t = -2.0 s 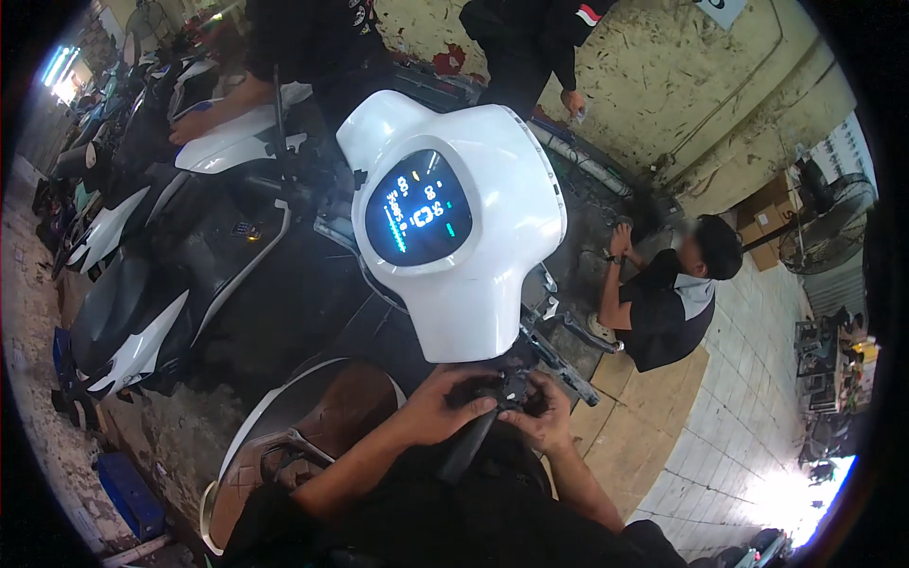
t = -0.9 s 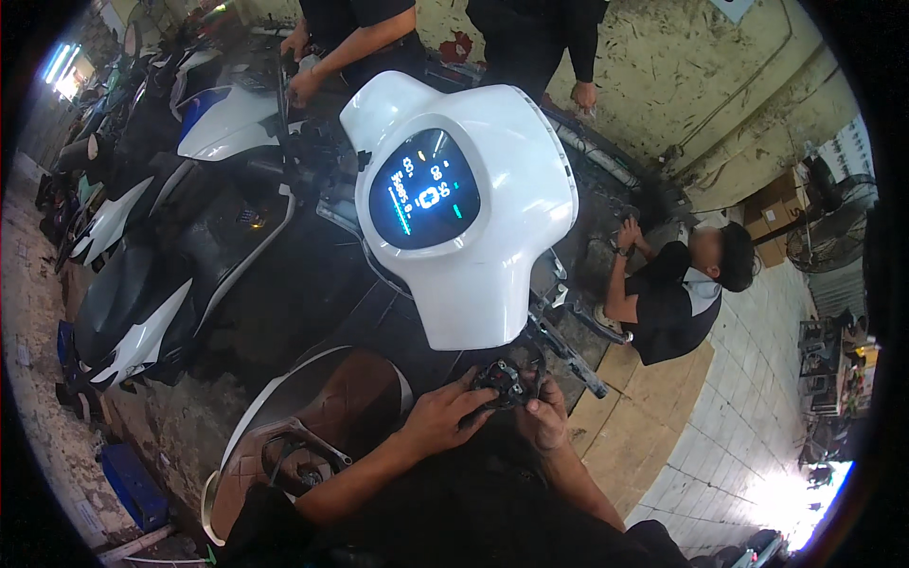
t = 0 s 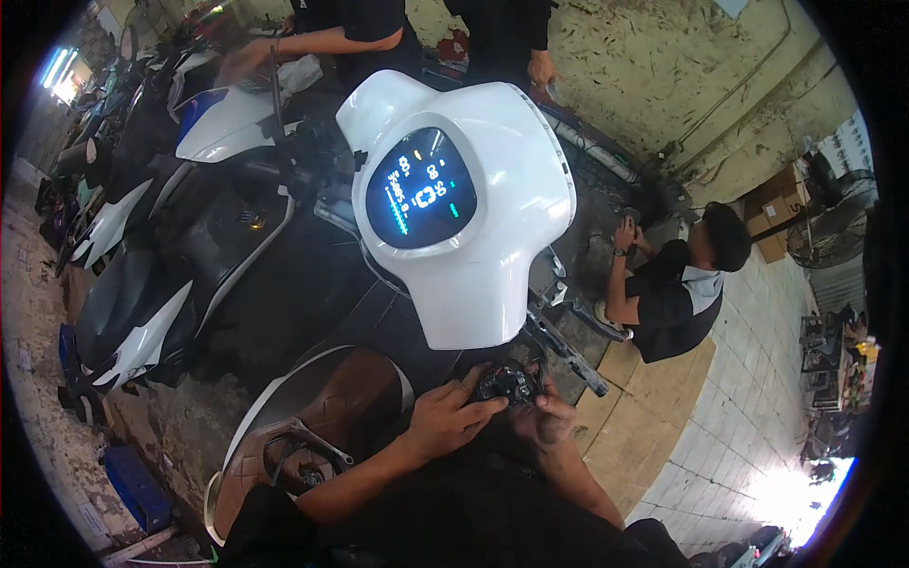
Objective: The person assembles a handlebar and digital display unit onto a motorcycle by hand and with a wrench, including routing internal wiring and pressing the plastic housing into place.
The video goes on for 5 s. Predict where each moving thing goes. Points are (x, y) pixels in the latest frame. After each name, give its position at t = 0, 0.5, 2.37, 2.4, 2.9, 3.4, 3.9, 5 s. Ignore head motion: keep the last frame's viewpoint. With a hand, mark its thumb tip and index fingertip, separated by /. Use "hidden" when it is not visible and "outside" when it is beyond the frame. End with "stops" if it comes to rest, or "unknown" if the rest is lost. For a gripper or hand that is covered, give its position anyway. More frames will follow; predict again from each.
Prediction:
left hand: (487, 413)/(503, 400) (488, 411)/(503, 399) (493, 405)/(494, 385) (493, 405)/(493, 384) (492, 405)/(491, 381) (494, 403)/(493, 377) (495, 403)/(474, 360) (487, 402)/(487, 364)
right hand: (543, 402)/(527, 365) (542, 399)/(528, 363) (542, 390)/(518, 353) (543, 391)/(519, 353) (516, 391)/(517, 358) (518, 386)/(518, 357) (526, 393)/(522, 354) (540, 390)/(521, 377)

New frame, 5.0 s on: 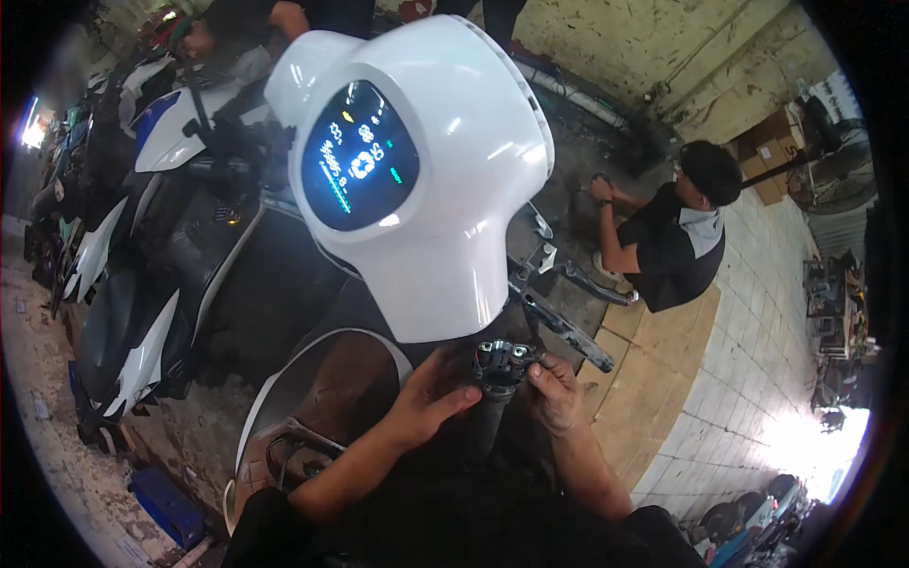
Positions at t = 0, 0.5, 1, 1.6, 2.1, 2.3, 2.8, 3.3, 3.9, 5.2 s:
black throttle grip with switch housing: (496, 389) (511, 391) (521, 405) (522, 405) (517, 403) (518, 402) (515, 404) (508, 400) (510, 398) (505, 386)
left hand: (477, 390)/(474, 344) (490, 392)/(483, 340) (497, 398)/(498, 340) (496, 400)/(500, 341) (493, 397)/(498, 342) (493, 396)/(497, 339) (489, 393)/(495, 336) (485, 390)/(489, 330) (484, 380)/(482, 327) (484, 401)/(490, 388)
right hand: (536, 369)/(514, 355) (511, 426)/(512, 386) (537, 423)/(510, 406) (536, 423)/(507, 419) (527, 424)/(502, 410) (525, 425)/(501, 407) (521, 425)/(501, 407) (508, 431)/(495, 399) (504, 431)/(500, 394) (494, 414)/(499, 388)

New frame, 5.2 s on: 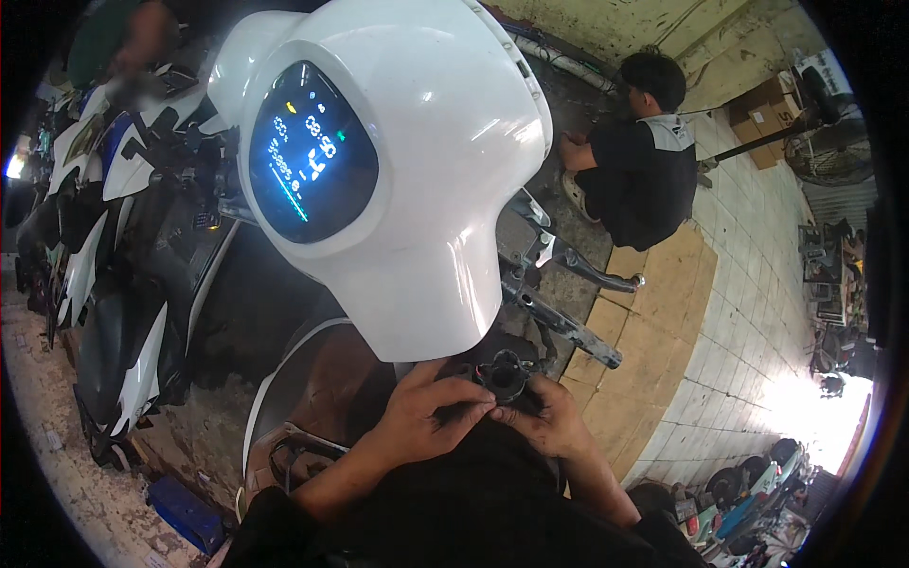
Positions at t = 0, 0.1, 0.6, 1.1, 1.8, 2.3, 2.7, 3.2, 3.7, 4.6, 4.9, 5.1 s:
left hand: (483, 406)/(488, 394) (481, 403)/(486, 393) (485, 393)/(487, 372) (490, 387)/(493, 369) (481, 366)/(494, 360) (482, 368)/(495, 361) (489, 376)/(492, 367) (488, 381)/(488, 373) (487, 368)/(491, 365) (489, 389)/(480, 329) (491, 403)/(486, 329) (492, 412)/(487, 342)
right hand: (494, 415)/(498, 386) (494, 416)/(498, 388) (498, 422)/(507, 391) (506, 426)/(517, 402) (510, 431)/(508, 397) (515, 430)/(506, 398) (512, 431)/(505, 397) (510, 432)/(508, 405) (513, 428)/(507, 394) (499, 438)/(501, 404) (504, 439)/(499, 411) (510, 440)/(500, 416)

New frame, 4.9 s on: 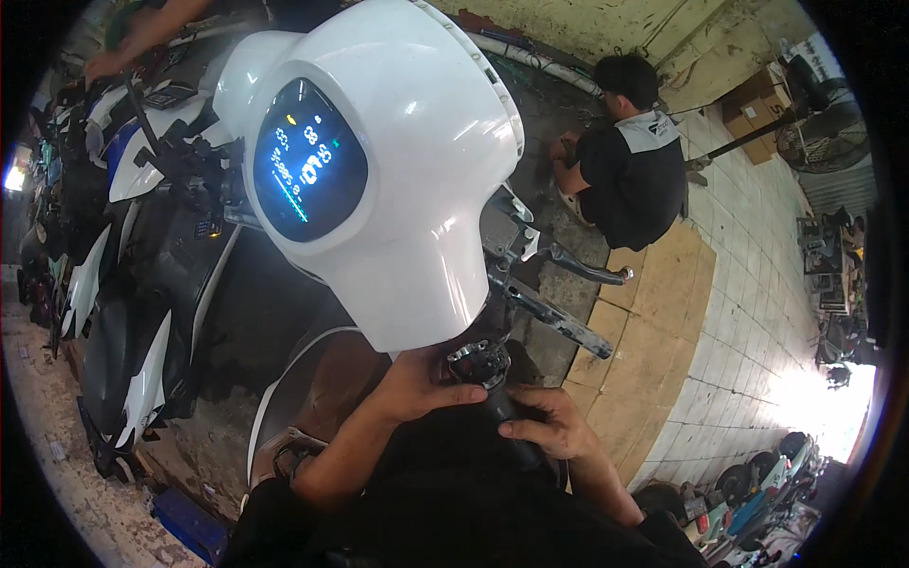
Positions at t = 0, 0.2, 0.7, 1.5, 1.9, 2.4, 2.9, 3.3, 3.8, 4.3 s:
black throttle grip with switch housing: (493, 389) (495, 392) (495, 391) (487, 385) (477, 377) (481, 380) stops
left hand: (485, 395)/(479, 325) (487, 404)/(481, 337) (495, 407)/(484, 344) (495, 411)/(478, 335) (489, 393)/(476, 329) (495, 400)/(481, 335) (498, 406)/(481, 340) (493, 402)/(486, 343) (487, 402)/(484, 345) (491, 417)/(487, 346)
right hand: (500, 432)/(495, 406) (506, 432)/(497, 410) (517, 422)/(498, 401) (507, 414)/(497, 393) (488, 399)/(492, 373) (507, 385)/(504, 344) (508, 386)/(512, 355) (496, 403)/(497, 374) (494, 404)/(495, 372) (502, 410)/(529, 360)

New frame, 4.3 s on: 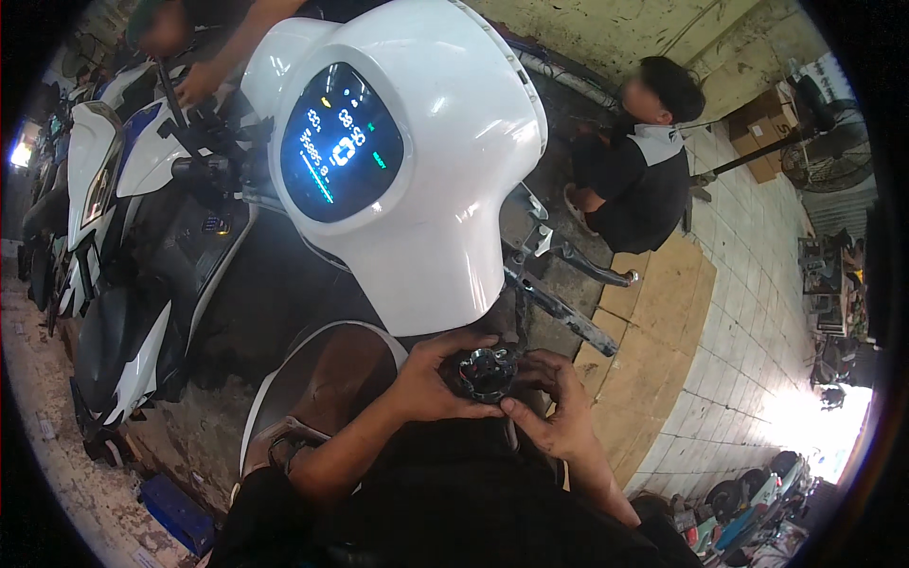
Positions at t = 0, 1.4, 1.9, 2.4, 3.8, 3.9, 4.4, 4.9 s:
black throttle grip with switch housing: (486, 378) (477, 367) (478, 368) (480, 367) (516, 367) (522, 368) (521, 372) (509, 393)
left hand: (495, 411)/(494, 340) (487, 394)/(492, 335) (492, 392)/(494, 332) (492, 390)/(496, 331) (516, 377)/(490, 332) (521, 377)/(494, 332) (529, 374)/(489, 329) (493, 344)/(478, 320)
right hand: (506, 404)/(534, 356) (490, 396)/(495, 361) (494, 395)/(498, 355) (495, 391)/(499, 354) (528, 411)/(537, 374) (538, 414)/(538, 379) (547, 404)/(538, 379) (524, 400)/(524, 361)

